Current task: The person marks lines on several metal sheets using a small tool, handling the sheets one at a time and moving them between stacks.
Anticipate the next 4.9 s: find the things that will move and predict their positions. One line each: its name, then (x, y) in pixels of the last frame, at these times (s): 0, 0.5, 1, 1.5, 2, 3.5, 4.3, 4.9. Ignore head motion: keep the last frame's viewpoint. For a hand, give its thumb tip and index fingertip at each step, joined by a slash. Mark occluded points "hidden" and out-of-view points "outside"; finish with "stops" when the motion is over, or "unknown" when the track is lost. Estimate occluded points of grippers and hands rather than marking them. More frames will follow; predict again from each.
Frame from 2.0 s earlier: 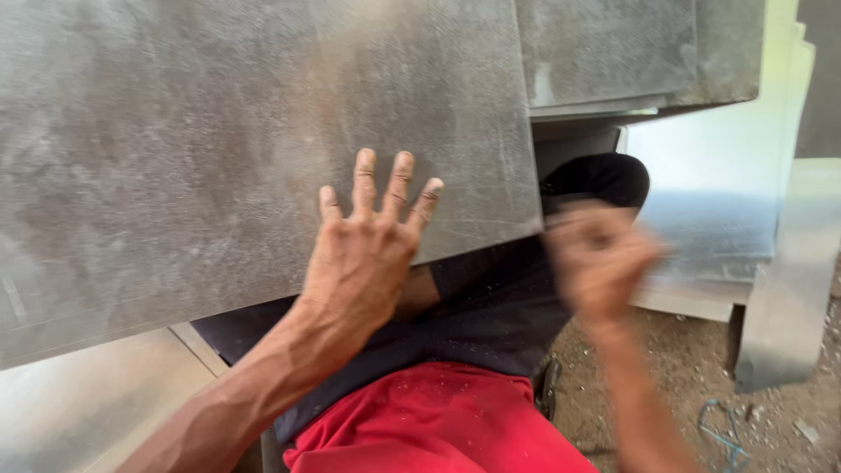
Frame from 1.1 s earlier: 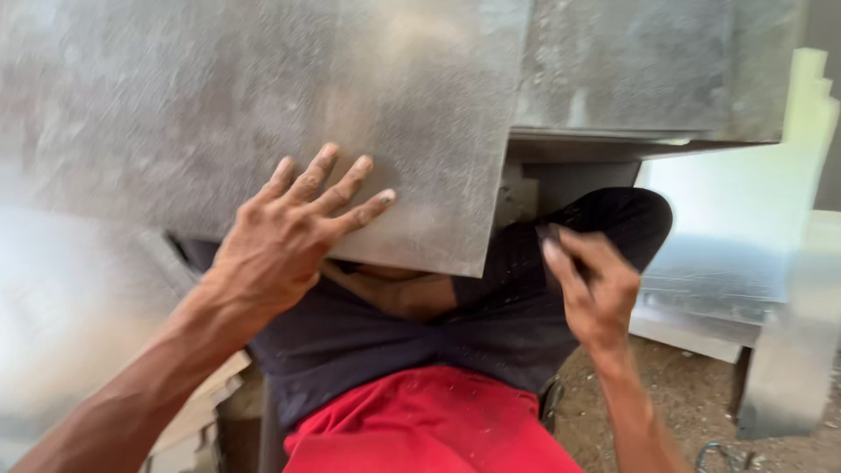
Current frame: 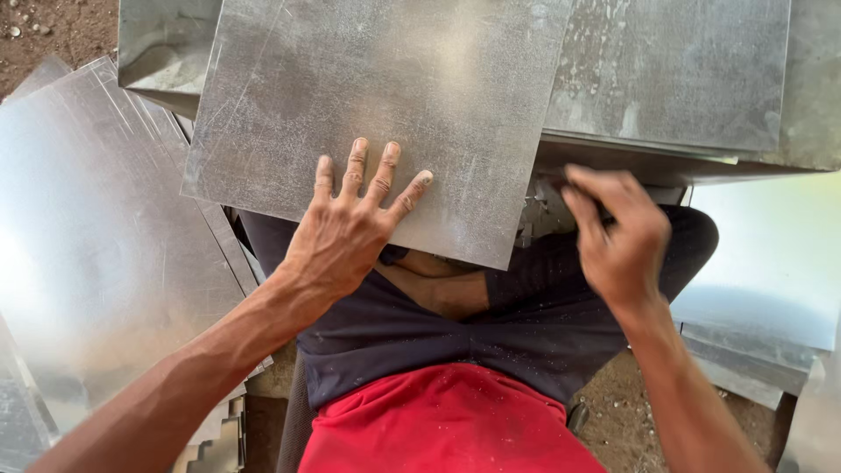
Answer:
dull grey metal sheet: (388, 85) (408, 99) (388, 112) (387, 121) (381, 122) (289, 79) (77, 305) (77, 305)
small dark scribing tool: (565, 183) (486, 354) (511, 237) (610, 247) (479, 266) (450, 284) (319, 338) (494, 296)
left hand: (374, 237)/(424, 169) (417, 237)/(470, 179) (458, 239)/(502, 168) (450, 242)/(496, 174) (456, 236)/(501, 170) (209, 326)/(219, 332) (86, 390)/(83, 381) (285, 96)/(227, 57)
right hand: (564, 199)/(566, 182) (505, 317)/(492, 310) (524, 230)/(532, 220) (620, 248)/(608, 235) (517, 248)/(523, 250) (405, 283)/(419, 276) (299, 356)/(303, 344) (496, 289)/(472, 271)

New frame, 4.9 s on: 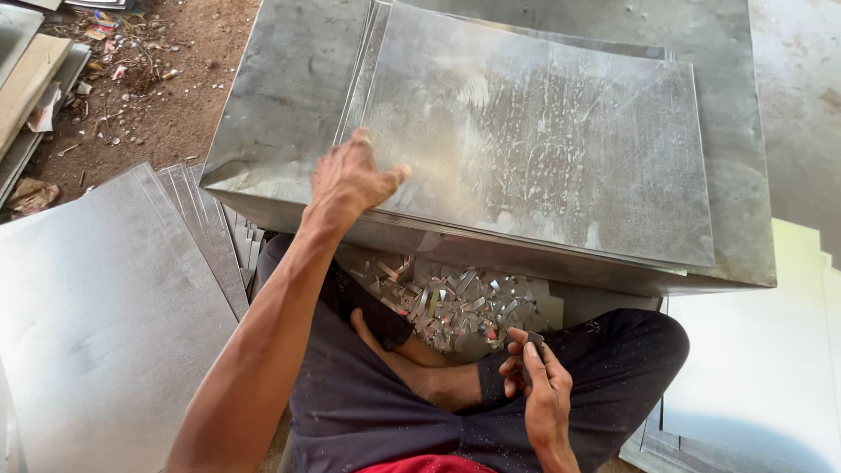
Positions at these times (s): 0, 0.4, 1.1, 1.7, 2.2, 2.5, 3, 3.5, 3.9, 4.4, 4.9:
metal sheet with white streaks: (532, 138) (546, 136) (414, 178) (440, 175) (429, 177) (423, 175) (418, 157) (425, 152) (450, 182) (483, 174) (484, 191)
small dark scribing tool: (532, 352) (551, 328) (615, 262) (579, 384) (576, 303) (680, 360) (630, 334) (607, 237) (705, 339) (597, 234) (619, 317)
left hand: (398, 172)/(363, 144) (412, 154)/(378, 139) (472, 305)/(542, 274) (526, 301)/(584, 256) (534, 307)/(597, 249) (523, 294)/(588, 254) (506, 278)/(569, 246) (491, 275)/(546, 239) (427, 287)/(500, 288) (461, 286)/(518, 257) (510, 295)/(562, 254)
right hand: (535, 345)/(514, 329) (552, 328)/(534, 312) (617, 272)/(621, 260) (595, 369)/(603, 378) (573, 300)/(583, 300) (697, 367)/(682, 351) (627, 324)/(635, 319) (620, 251)/(613, 241) (712, 336)/(702, 325) (611, 248)/(611, 238) (614, 324)/(615, 319)

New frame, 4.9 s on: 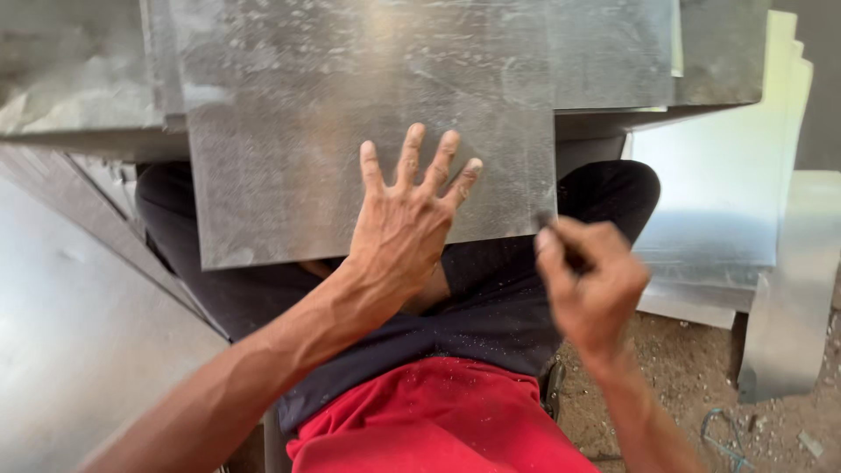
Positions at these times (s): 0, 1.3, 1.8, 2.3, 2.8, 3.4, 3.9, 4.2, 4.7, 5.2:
metal sheet with white streaks: (368, 79) (389, 81) (334, 76) (339, 84) (260, 87) (200, 107) (223, 99) (221, 95) (230, 91) (171, 81)
small dark scribing tool: (549, 229) (583, 235) (543, 163) (516, 133) (623, 246) (461, 112) (521, 191) (461, 202) (536, 207) (506, 183)
left hand: (420, 230)/(472, 163) (454, 250)/(492, 162) (351, 223)/(426, 171) (379, 231)/(423, 167) (239, 265)/(287, 190) (340, 258)/(402, 187) (405, 210)/(452, 131) (402, 212)/(454, 132) (406, 210)/(453, 131) (307, 226)/(381, 162)
right hand: (544, 239)/(545, 232) (555, 234)/(568, 222) (547, 188)/(552, 173) (533, 141)/(517, 135) (634, 231)/(616, 220) (487, 130)/(471, 126) (534, 204)/(538, 191) (466, 200)/(474, 190) (534, 212)/(540, 196) (521, 204)/(524, 188)

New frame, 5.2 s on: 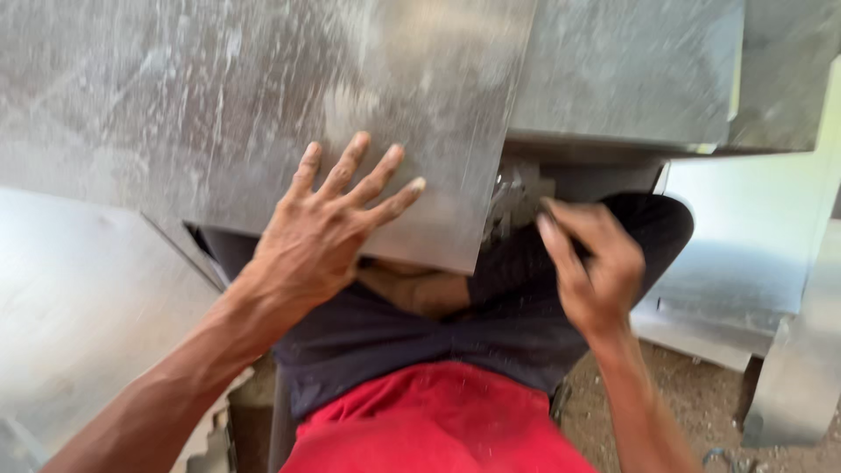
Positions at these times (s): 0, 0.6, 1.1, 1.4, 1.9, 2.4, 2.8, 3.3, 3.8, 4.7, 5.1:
metal sheet with white streaks: (250, 85) (315, 86) (355, 88) (347, 94) (398, 99) (379, 98) (363, 100) (359, 88) (355, 65) (58, 299) (67, 303)
small dark scribing tool: (544, 214) (508, 287) (505, 157) (472, 274) (578, 237) (623, 259) (484, 273) (527, 153) (530, 287) (146, 351) (350, 328)
left hand: (349, 233)/(429, 180) (346, 258)/(424, 225) (345, 249)/(406, 205) (357, 257)/(420, 194) (441, 246)/(495, 180) (441, 247)/(496, 181) (424, 251)/(481, 179) (365, 250)/(423, 199) (419, 358)/(410, 333) (25, 469)/outside (100, 319)/(95, 295)
right hand: (557, 236)/(561, 221) (516, 296)/(518, 290) (523, 180)/(520, 164) (466, 272)/(455, 267) (544, 237)/(549, 240) (630, 271)/(615, 254) (497, 269)/(508, 253) (539, 159)/(534, 147) (522, 281)/(504, 281) (119, 372)/(148, 363) (333, 337)/(327, 323)

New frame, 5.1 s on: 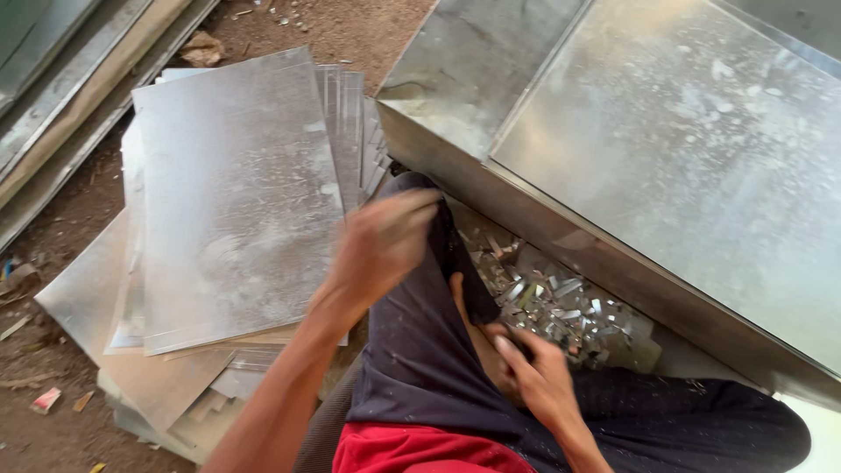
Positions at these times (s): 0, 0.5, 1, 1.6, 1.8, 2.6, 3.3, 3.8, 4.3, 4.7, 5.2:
metal sheet with white spots: (696, 164) (787, 174) outside (682, 169) (674, 166) (684, 181) (678, 160) (654, 160) (720, 188) (719, 203) (688, 212)
small dark scribing tool: (515, 343) (637, 418) outside (795, 329) (663, 446) outside (798, 452) (743, 354) (792, 422) (771, 303) (766, 397)
left hand: (416, 227)/(428, 210) (555, 147)/(539, 111) (609, 197)/(602, 140) (630, 313)/(712, 300) (651, 327)/(735, 300) (658, 332)/(748, 307) (612, 298)/(696, 290) (609, 300)/(680, 284) (536, 278)/(597, 276) (587, 293)/(664, 293) (640, 330)/(718, 308)
right hand: (501, 341)/(493, 329) (629, 413)/(612, 397) outside (797, 352)/(785, 338) (698, 441)/(683, 427) outside (767, 420)/(780, 417) (732, 376)/(717, 360) (818, 428)/(797, 401) (785, 327)/(775, 317) (773, 411)/(779, 403)

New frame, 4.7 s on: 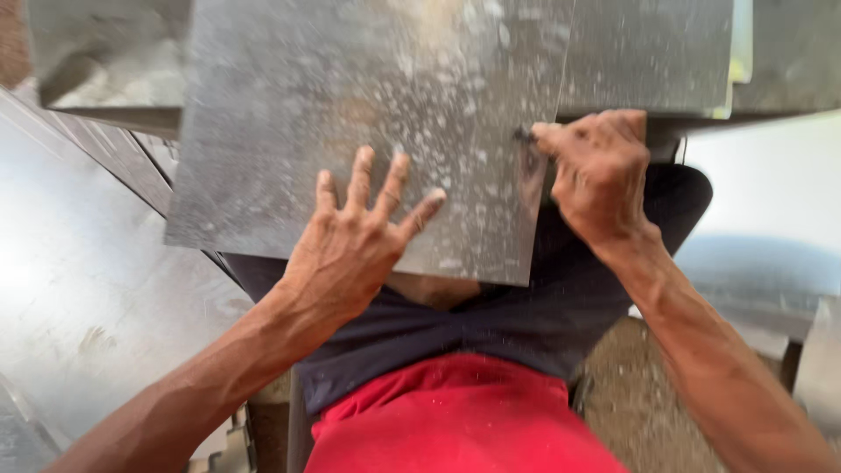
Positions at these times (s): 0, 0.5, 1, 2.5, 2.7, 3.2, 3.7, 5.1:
metal sheet with white spots: (374, 85) (365, 109) (361, 105) (307, 93) (251, 82) (198, 89) (230, 109) (202, 84)
small dark scribing tool: (527, 135) (569, 230) (651, 240) (593, 278) (640, 238) (472, 147) (519, 217) (504, 148)
left hand: (362, 243)/(428, 194) (430, 245)/(480, 178) (427, 248)/(479, 179) (252, 248)/(350, 218) (305, 278)/(315, 177) (338, 244)/(401, 180) (390, 233)/(435, 159) (334, 215)/(397, 168)
right hand: (550, 153)/(536, 149) (578, 241)/(581, 228) (653, 224)/(640, 215) (597, 274)/(592, 257) (657, 217)/(635, 202) (497, 160)/(475, 155) (522, 226)/(528, 213) (515, 173)/(514, 159)

